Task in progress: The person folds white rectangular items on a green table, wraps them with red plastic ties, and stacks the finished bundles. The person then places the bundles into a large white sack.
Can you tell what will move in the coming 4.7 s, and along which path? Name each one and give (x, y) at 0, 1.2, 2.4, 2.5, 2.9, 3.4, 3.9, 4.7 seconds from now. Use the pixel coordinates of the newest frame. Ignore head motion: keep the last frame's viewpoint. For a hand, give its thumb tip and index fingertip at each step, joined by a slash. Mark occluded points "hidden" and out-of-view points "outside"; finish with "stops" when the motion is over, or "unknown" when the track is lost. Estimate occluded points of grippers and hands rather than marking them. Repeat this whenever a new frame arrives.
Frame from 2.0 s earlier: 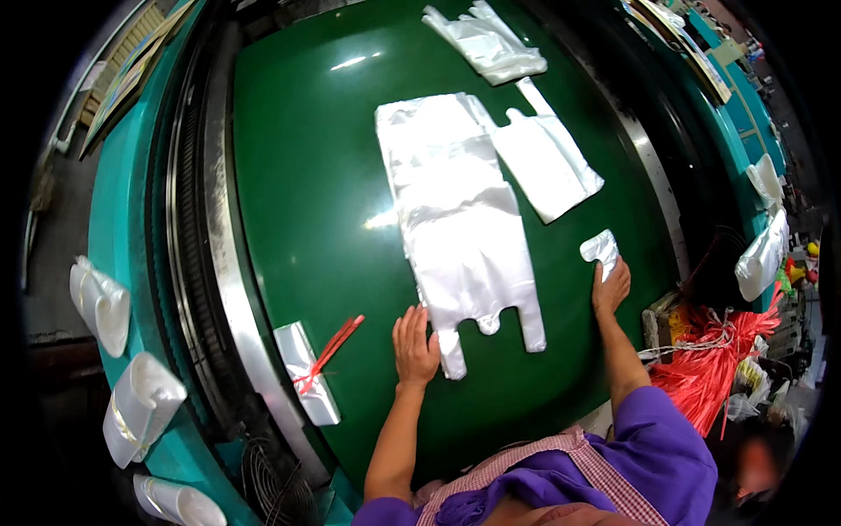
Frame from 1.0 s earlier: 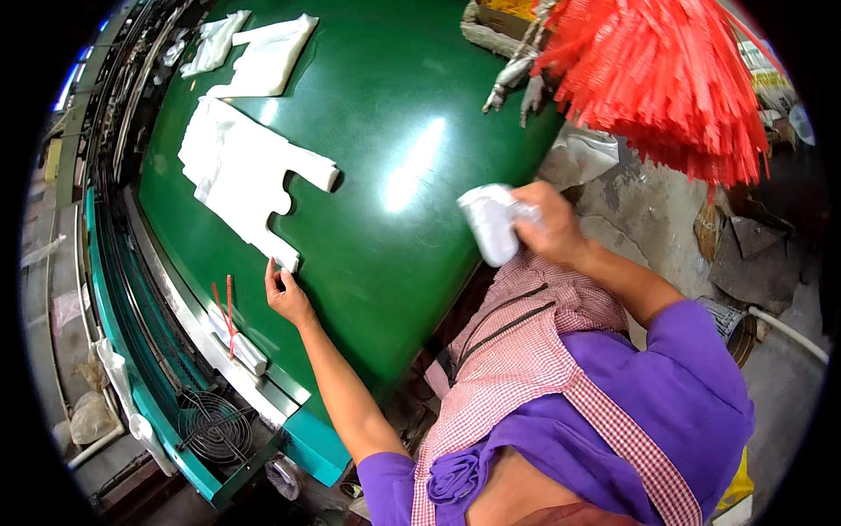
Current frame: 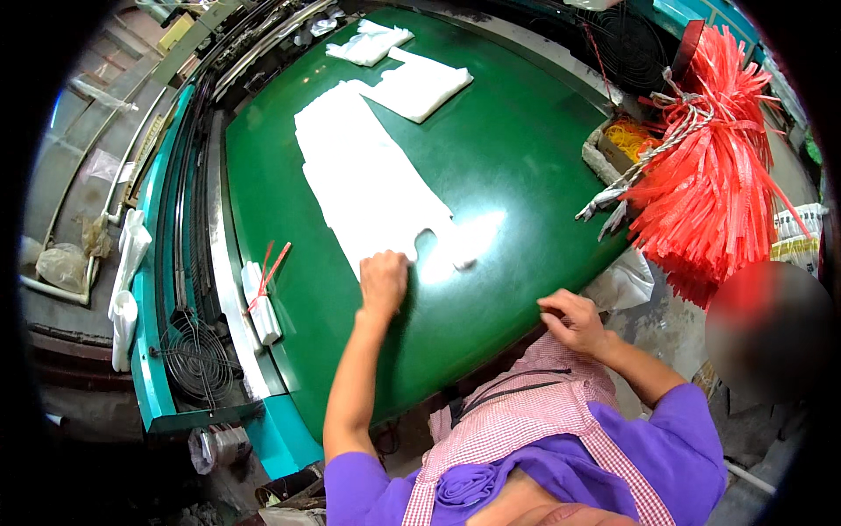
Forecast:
stack of white plastic bags: (386, 210) (404, 270) (433, 289) (442, 302) (450, 319) (474, 335) (401, 330) (458, 310)
red plastic tie: hidden hidden hidden hidden hidden (645, 195) (477, 306) (426, 293)
left hand: (405, 265)/(403, 263) (433, 331)/(438, 313) (416, 316)/(428, 298) (421, 326)/(433, 310) (422, 341)/(420, 322) (463, 346)/(454, 326) (400, 346)/(401, 323) (424, 307)/(428, 305)
right hand: (546, 322)/(542, 305) (444, 292)/(433, 263) (478, 298)/(457, 298) (485, 306)/(465, 303) (474, 321)/(479, 309) (634, 186)/(620, 184) (482, 392)/(483, 385) (441, 353)/(444, 345)

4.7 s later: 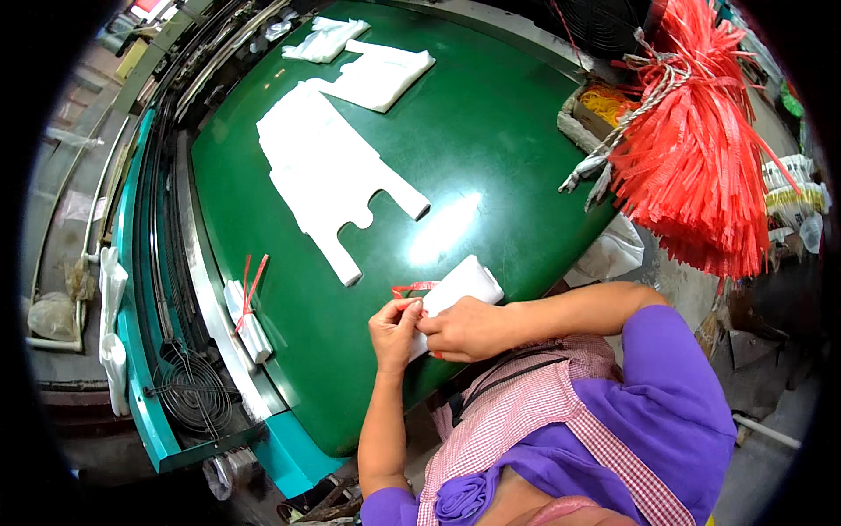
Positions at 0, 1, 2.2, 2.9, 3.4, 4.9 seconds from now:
stack of white plastic bags: (449, 301) (426, 311) (247, 298) stops
stack of white plastic bags: (325, 176) (325, 176) (340, 214) (369, 287) (379, 294) (409, 327)
red plastic tie: (414, 289) (427, 309) (254, 293) stops
left hand: (414, 301)/(418, 299) (404, 325)/(403, 327) (287, 321)/(270, 306) (414, 301)/(411, 298) (449, 342)/(439, 317) (415, 340)/(413, 327)
right hand: (438, 347)/(440, 339) (433, 315)/(439, 318) (397, 263)/(398, 247) (480, 297)/(457, 298) (437, 287)/(415, 264) (470, 300)/(439, 311)

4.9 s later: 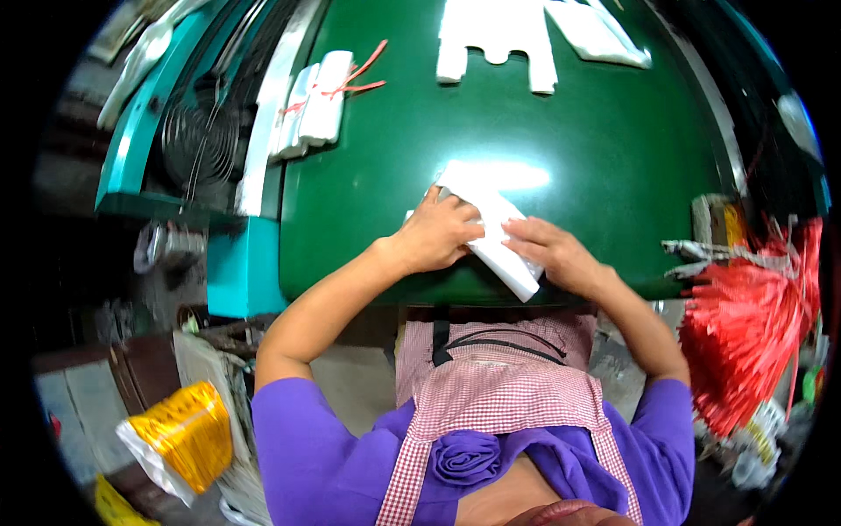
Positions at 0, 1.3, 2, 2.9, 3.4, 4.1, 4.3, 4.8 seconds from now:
stack of white plastic bags: (490, 233) (462, 256) (506, 239) (494, 236) (457, 163) (359, 88) stops
stack of white plastic bags: (494, 24) (494, 24) (494, 24) (494, 24) (494, 24) (488, 62) (489, 134) (483, 178)
red plastic tie: hidden (692, 230) (552, 246) (500, 265) (480, 167) (361, 75) stops
left hand: (462, 248)/(471, 236) (461, 262)/(464, 244) (478, 241)/(498, 223) (498, 263)/(493, 256) (380, 149)/(378, 143) (364, 154)/(337, 136) (445, 230)/(443, 193) (427, 313)/(446, 293)
right hand: (535, 254)/(506, 241) (676, 237)/(663, 225) (505, 240)/(491, 246) (502, 241)/(495, 235) (473, 185)/(472, 145) (494, 126)/(506, 117) (496, 202)/(497, 184) (529, 269)/(525, 209)

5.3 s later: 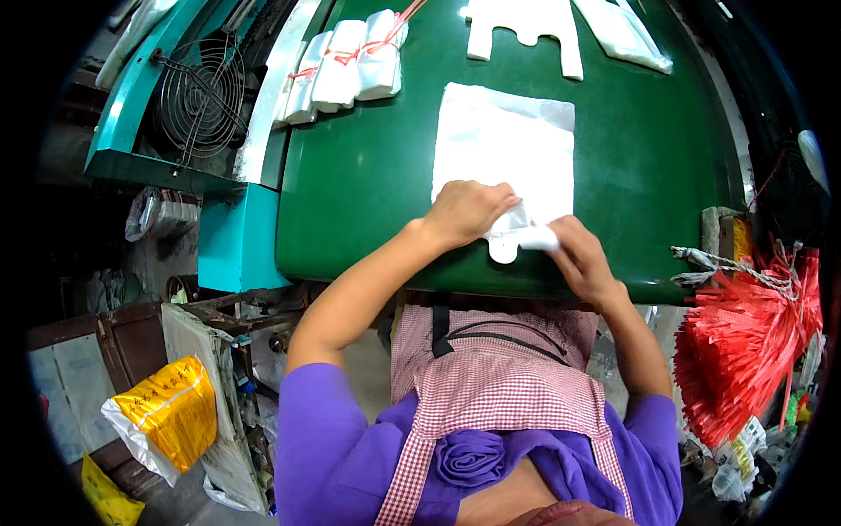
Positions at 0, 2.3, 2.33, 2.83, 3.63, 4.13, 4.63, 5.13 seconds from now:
stack of white plastic bags: (505, 155) (499, 239) (496, 237) (497, 250) (455, 243) (471, 245) (463, 245) (458, 246)
left hand: (504, 205)/(500, 196) (443, 263)/(459, 242) (440, 253)/(448, 234) (477, 249)/(483, 221) (437, 227)/(449, 221) (452, 234)/(461, 224) (447, 231)/(453, 223) (442, 232)/(449, 224)
right hand: (552, 249)/(539, 229) (496, 280)/(507, 253) (498, 272)/(508, 252) (718, 288)/(737, 298) (740, 289)/(737, 277) (741, 310)/(746, 286) (740, 352)/(747, 320) (745, 343)/(753, 322)

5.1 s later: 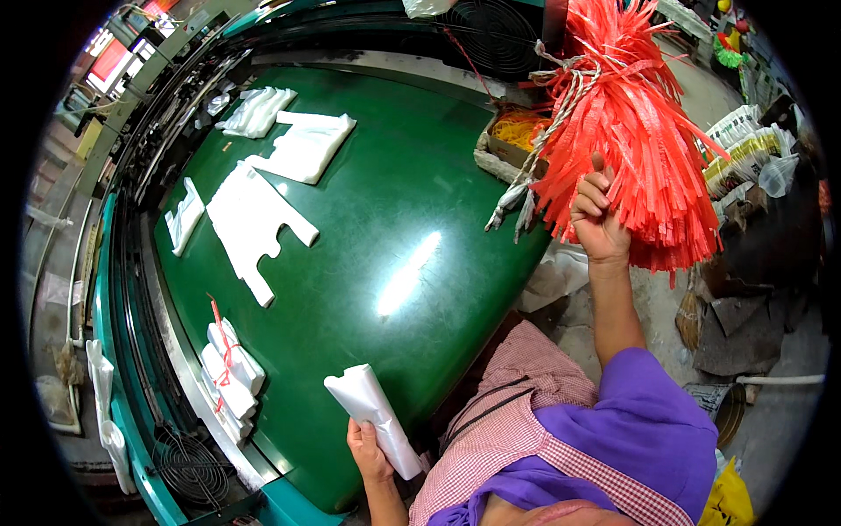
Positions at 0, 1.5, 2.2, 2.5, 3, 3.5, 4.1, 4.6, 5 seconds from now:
stack of white plastic bags: (376, 418) (389, 363) (390, 370) (383, 408) (237, 349) (243, 344) stops
stack of white plastic bags: (252, 216) (252, 216) (252, 216) (252, 216) (245, 224) (328, 295) (354, 343) (351, 336) (356, 341)
red plastic tie: (605, 178) (338, 361) (395, 390) (360, 390) (243, 343) (245, 336) stops
left hand: (363, 419)/(365, 407) (361, 362)/(363, 353) (401, 386)/(396, 387) (331, 371)/(328, 376) (282, 367)/(269, 358) (331, 381)/(314, 362) (393, 446)/(392, 423) (379, 375)/(371, 361) (392, 384)/(389, 374)
right hand: (615, 172)/(595, 154) (392, 373)/(384, 365) (388, 369)/(378, 372) (418, 408)/(398, 399) (263, 291)/(253, 274) (353, 337)/(349, 327) (477, 376)/(427, 357) (396, 366)/(395, 356) (391, 353)/(367, 330)

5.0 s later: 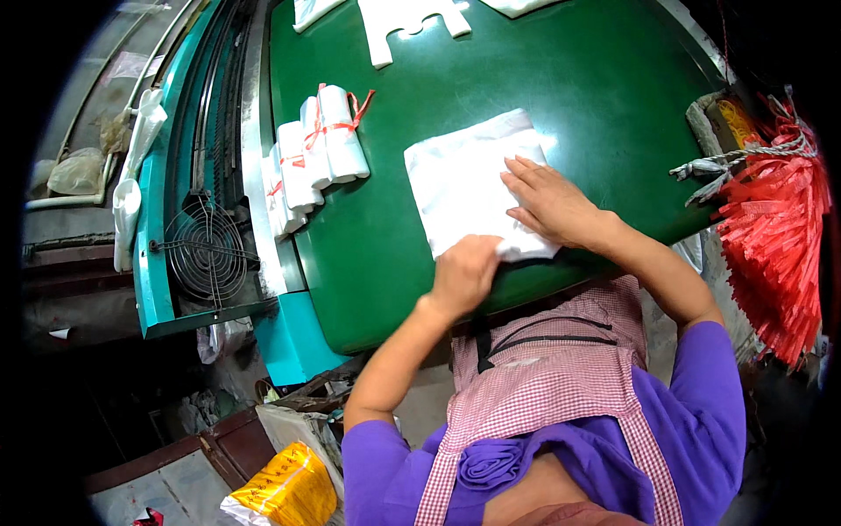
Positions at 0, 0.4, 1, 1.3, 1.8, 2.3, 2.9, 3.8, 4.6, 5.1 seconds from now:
stack of white plastic bags: (478, 188) (477, 179) (482, 245) (498, 225) (502, 241) (515, 270) (481, 247) (498, 236) (422, 102) (399, 112)
red plastic tie: hidden hidden hidden hidden hidden (745, 156) (448, 200) (495, 252) (392, 136) (366, 127)
left hand: (493, 253)/(496, 241) (487, 249)/(487, 217) (468, 274)/(480, 255) (471, 247)/(484, 228) (461, 252)/(456, 234) (505, 280)/(504, 255) (472, 253)/(480, 225) (498, 262)/(497, 256) (193, 342)/(187, 340) (232, 280)/(229, 273)
right hand: (513, 221)/(503, 183) (520, 260)/(505, 220) (531, 252)/(505, 246) (554, 237)/(527, 230) (529, 237)/(528, 213) (728, 145)/(725, 138) (510, 290)/(514, 288) (497, 232)/(483, 231) (404, 125)/(397, 92) (381, 149)/(377, 111)

